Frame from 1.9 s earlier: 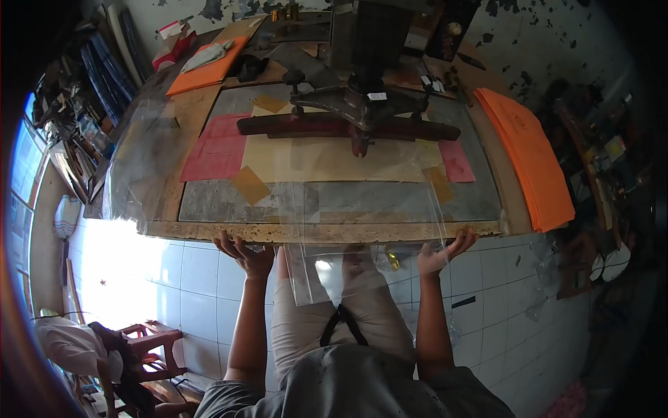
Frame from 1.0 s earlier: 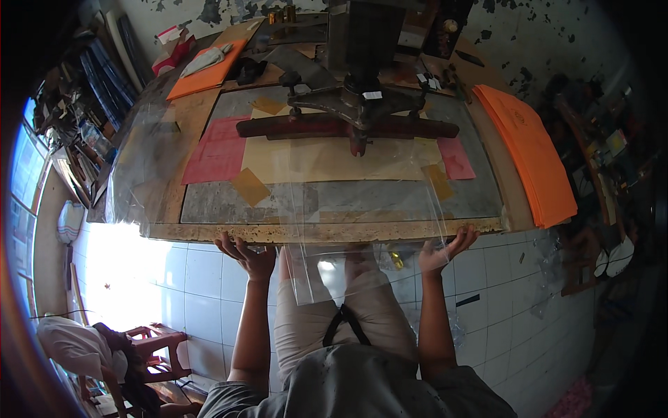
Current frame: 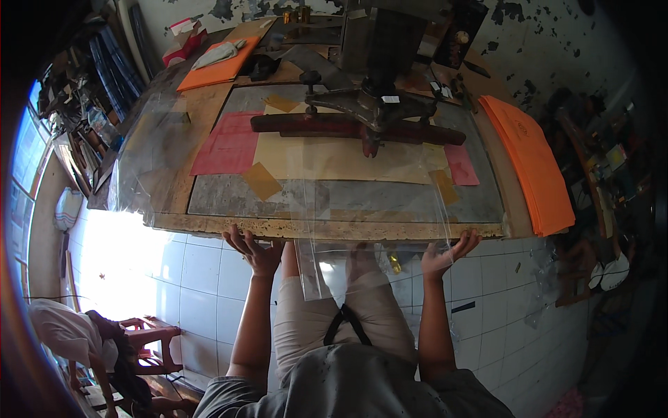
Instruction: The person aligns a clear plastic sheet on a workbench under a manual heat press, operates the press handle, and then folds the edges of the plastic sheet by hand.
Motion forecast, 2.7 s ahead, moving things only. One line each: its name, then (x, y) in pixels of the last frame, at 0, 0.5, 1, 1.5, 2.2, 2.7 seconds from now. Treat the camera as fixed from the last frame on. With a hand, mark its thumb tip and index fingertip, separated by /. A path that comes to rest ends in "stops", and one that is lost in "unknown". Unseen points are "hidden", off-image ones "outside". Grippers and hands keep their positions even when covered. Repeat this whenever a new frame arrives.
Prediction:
clear plastic sheet: (367, 219) (367, 219) (373, 219) (334, 216) (321, 218) (321, 218)
left hand: (280, 231)/(245, 230) (272, 234)/(254, 223) (273, 232)/(256, 222) (265, 240)/(246, 226) (154, 197)/(132, 166) unknown
right hand: (434, 237)/(466, 230) (466, 240)/(470, 227) (474, 244)/(461, 227) (401, 262)/(413, 243) (416, 269)/(434, 245) (423, 249)/(440, 229)

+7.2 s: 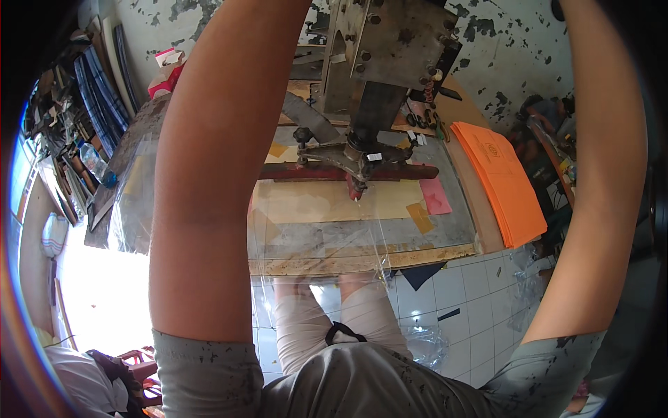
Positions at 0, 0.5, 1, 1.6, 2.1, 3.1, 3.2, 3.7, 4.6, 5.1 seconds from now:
clear plastic sheet: (318, 256) (318, 256) (318, 256) (318, 256) (318, 256) (318, 256) (318, 256) (318, 256) (319, 267) (337, 308)
left hand: outside outside outside outside outside (209, 215)/(206, 214) (212, 242)/(208, 235) (216, 238)/(212, 233) (259, 289)/(252, 269) (260, 327)/(293, 314)

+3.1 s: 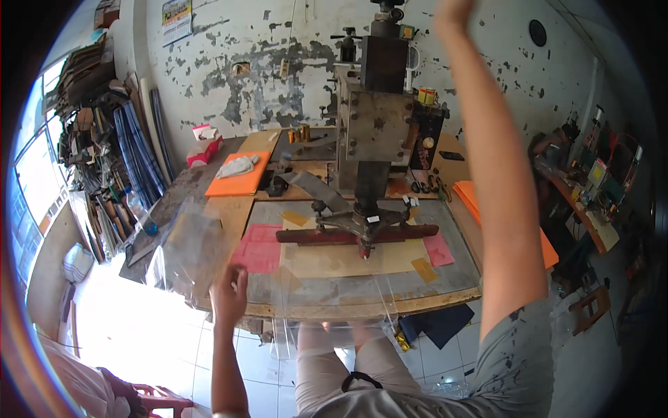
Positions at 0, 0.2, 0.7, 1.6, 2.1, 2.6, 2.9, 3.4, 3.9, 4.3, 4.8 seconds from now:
clear plastic sheet: (332, 307) (332, 307) (332, 307) (334, 313) (349, 347) (368, 355) (346, 343) (365, 341) (368, 348) stops
left hand: (245, 263)/(242, 263) (245, 289)/(241, 284) (248, 287)/(244, 284) (282, 330)/(276, 313) (279, 356)/(310, 352) (351, 363)/(370, 350) (326, 356)/(347, 317) (348, 339)/(364, 318) (366, 360)/(384, 339) (375, 364)/(389, 341) (371, 361)/(387, 335)
right hand: outside outside outside (393, 312)/(394, 294) (402, 348)/(399, 327) (405, 370)/(402, 346) (404, 362)/(401, 347) (413, 360)/(413, 348) (432, 341)/(428, 333) (435, 346)/(431, 334) (429, 340)/(426, 335)

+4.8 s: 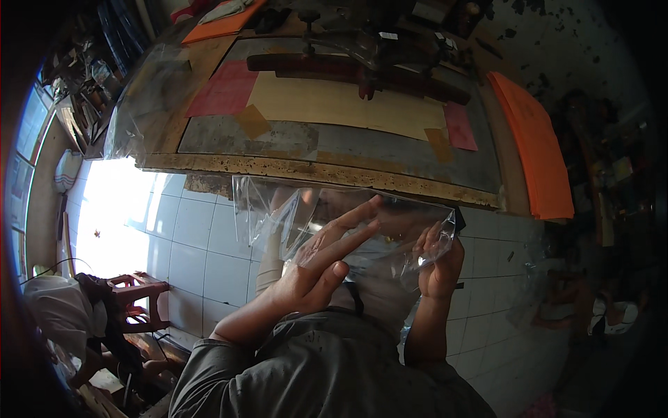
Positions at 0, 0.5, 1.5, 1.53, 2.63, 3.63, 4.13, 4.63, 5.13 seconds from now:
clear plastic sheet: (350, 240) (370, 221) (403, 243) (403, 243) (393, 238) (399, 229) (406, 235) stops
left hand: (345, 263)/(380, 220) (333, 251)/(364, 214) (313, 211)/(350, 178) (312, 215)/(349, 180) (311, 221)/(345, 199) (303, 205)/(338, 209) (334, 180)/(306, 153) (340, 184)/(331, 152) (343, 186)/(336, 152)
right hand: (434, 245)/(430, 236) (457, 259)/(451, 247) (488, 249)/(490, 235) (488, 248)/(489, 237) (484, 252)/(482, 230) (486, 246)/(486, 239) (493, 242)/(489, 244) (493, 250)/(493, 234) (496, 245)/(493, 235)

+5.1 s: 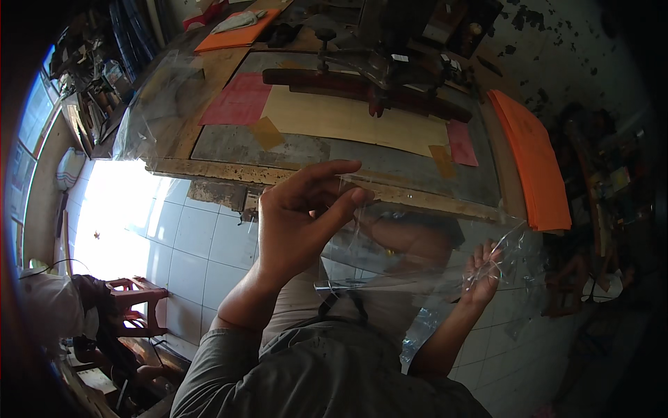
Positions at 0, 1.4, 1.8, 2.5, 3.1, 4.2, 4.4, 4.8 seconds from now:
clear plastic sheet: (412, 246) (373, 238) (370, 234) (366, 243) (367, 267) (409, 207) (384, 203) (379, 202)
left hand: (359, 195)/(353, 164) (386, 271)/(394, 265) (380, 268)/(392, 261) (372, 225)/(375, 218) (384, 251)/(398, 238) (377, 162)/(381, 151) (335, 153)/(334, 145) (324, 147)/(321, 139)
right hand: (496, 255)/(492, 245) (435, 249)/(439, 238) (432, 252)/(435, 241) (391, 292)/(415, 239) (406, 251)/(413, 232) (496, 164)/(493, 157) (458, 160)/(452, 159) (455, 160)/(448, 162)

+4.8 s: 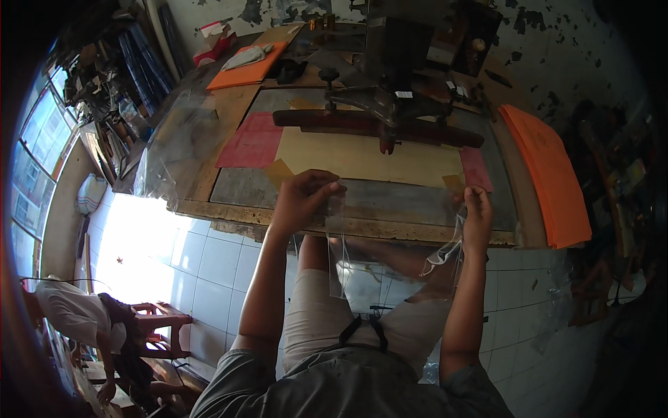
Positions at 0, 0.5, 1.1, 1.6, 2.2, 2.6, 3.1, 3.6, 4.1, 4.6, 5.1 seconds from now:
clear plastic sheet: (395, 238) (395, 234) (391, 235) (390, 236) (387, 239) (387, 240) (385, 239) (386, 239) (377, 248) (374, 233) (374, 246)
left hand: (337, 188)/(335, 179) (337, 189)/(336, 188) (326, 179)/(329, 178) (327, 180)/(330, 178) (320, 179)/(324, 179) (321, 178)/(324, 179) (319, 176)/(322, 176) (319, 178)/(323, 178) (301, 216)/(302, 208) (302, 219)/(303, 214) (286, 214)/(290, 209)
right hand: (469, 188)/(462, 191) (472, 189)/(466, 191) (466, 193)/(460, 192) (468, 195)/(467, 191) (464, 196)/(457, 194) (465, 197)/(460, 194) (461, 198)/(455, 197) (462, 197)/(457, 197) (454, 238)/(450, 235) (442, 244)/(444, 240) (461, 236)/(461, 230)

